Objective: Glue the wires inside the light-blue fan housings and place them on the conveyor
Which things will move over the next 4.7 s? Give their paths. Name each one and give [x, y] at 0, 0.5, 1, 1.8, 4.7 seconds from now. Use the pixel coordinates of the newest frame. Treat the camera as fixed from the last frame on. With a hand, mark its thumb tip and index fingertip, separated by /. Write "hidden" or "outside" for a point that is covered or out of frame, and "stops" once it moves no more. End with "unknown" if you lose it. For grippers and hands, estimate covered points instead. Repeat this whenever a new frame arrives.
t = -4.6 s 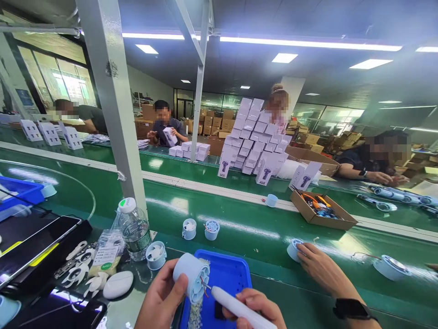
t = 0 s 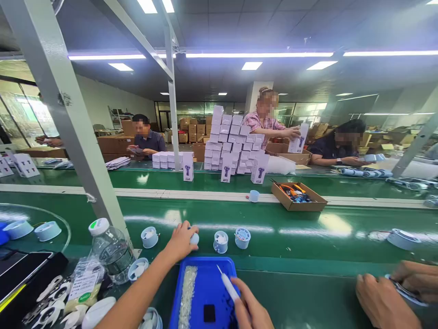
white glue pen: hidden [211, 265] [209, 263] [223, 279] outside
light-blue fan housing: [220, 241] [224, 231] [141, 269] [143, 290] hidden
left hand: [201, 246]/[200, 235] [227, 232]/[226, 224] [141, 258]/[142, 263] [142, 278]/[140, 280] unknown

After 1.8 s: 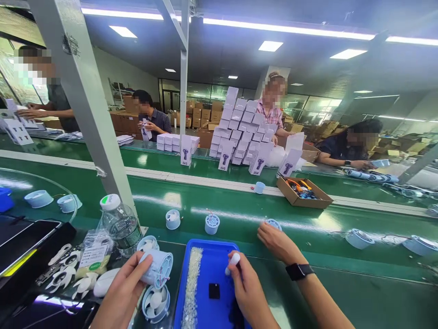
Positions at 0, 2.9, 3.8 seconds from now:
white glue pen: [233, 263] [198, 306] [234, 271]
light-blue fan housing: [157, 268] hidden [210, 218]
right hand: [232, 266]/[230, 261] [307, 273]/[299, 298] [231, 264]/[228, 268]

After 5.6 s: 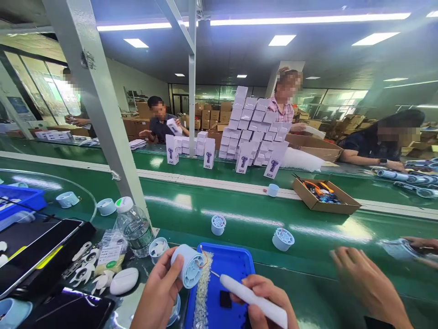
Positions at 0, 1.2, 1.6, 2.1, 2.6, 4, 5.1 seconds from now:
white glue pen: hidden [207, 317] [230, 263] [227, 266] [239, 263] [253, 270] hidden
light-blue fan housing: [188, 266] [218, 270] [209, 219] [259, 231] stops
light-blue fan housing: [158, 249] [158, 249] [158, 249] hidden hidden [177, 258] [197, 274]
left hand: [186, 253]/[183, 251] [190, 266]/[190, 263] [213, 219]/[211, 212] [176, 238]/[175, 231] [167, 246]/[171, 242] [175, 247]/[169, 248] [195, 258]/[192, 271]

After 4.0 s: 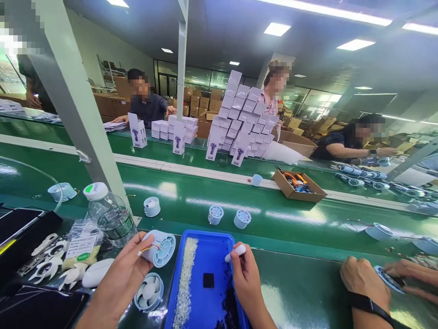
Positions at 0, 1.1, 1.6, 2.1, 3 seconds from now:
white glue pen: [235, 253] hidden [183, 301] [192, 300] [210, 258]
light-blue fan housing: [159, 248] [182, 262] [177, 275] [197, 245] [215, 215]
light-blue fan housing: [152, 207] [152, 207] [152, 207] [152, 207] [174, 211]
left hand: [157, 237]/[151, 238] [179, 247]/[176, 260] [175, 244]/[167, 265] unknown

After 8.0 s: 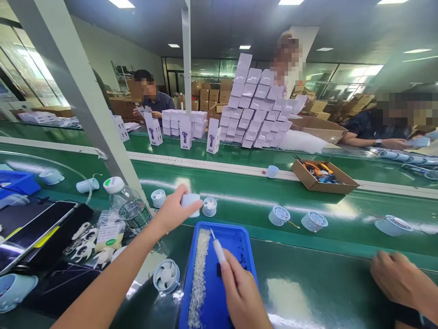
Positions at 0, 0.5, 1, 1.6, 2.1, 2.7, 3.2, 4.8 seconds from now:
white glue pen: [219, 250] [221, 269] [222, 269] [234, 283] [233, 283] [253, 257] [250, 249] hidden
light-blue fan housing: [192, 204] hidden hidden [254, 207] stops
light-blue fan housing: [209, 207] [209, 207] [214, 198] [162, 226] [158, 236] [159, 236] [153, 240] hidden
left hand: [200, 201]/[192, 198] [213, 206]/[214, 197] [221, 198]/[220, 191] [166, 216]/[162, 201] [158, 227]/[159, 220] [157, 236]/[159, 220] [149, 239]/[149, 221] unknown
right hand: [219, 265]/[213, 248] [220, 265]/[217, 268] [221, 264]/[219, 268] [233, 277]/[231, 279] [230, 278]/[230, 283] [250, 253]/[247, 255] [249, 246]/[245, 252] unknown

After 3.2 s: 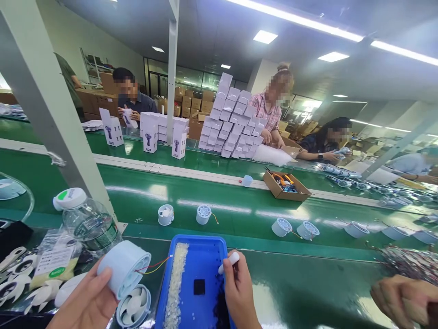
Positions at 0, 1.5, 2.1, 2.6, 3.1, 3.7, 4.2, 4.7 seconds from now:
white glue pen: [229, 263] hidden hidden [218, 258] [214, 293] [210, 301] [228, 290] [232, 287]
light-blue fan housing: [125, 269] hidden hidden [191, 213] [179, 221] stops
light-blue fan housing: [166, 215] [166, 215] [166, 215] [166, 215] [199, 219] [147, 224] [123, 263] [130, 259]

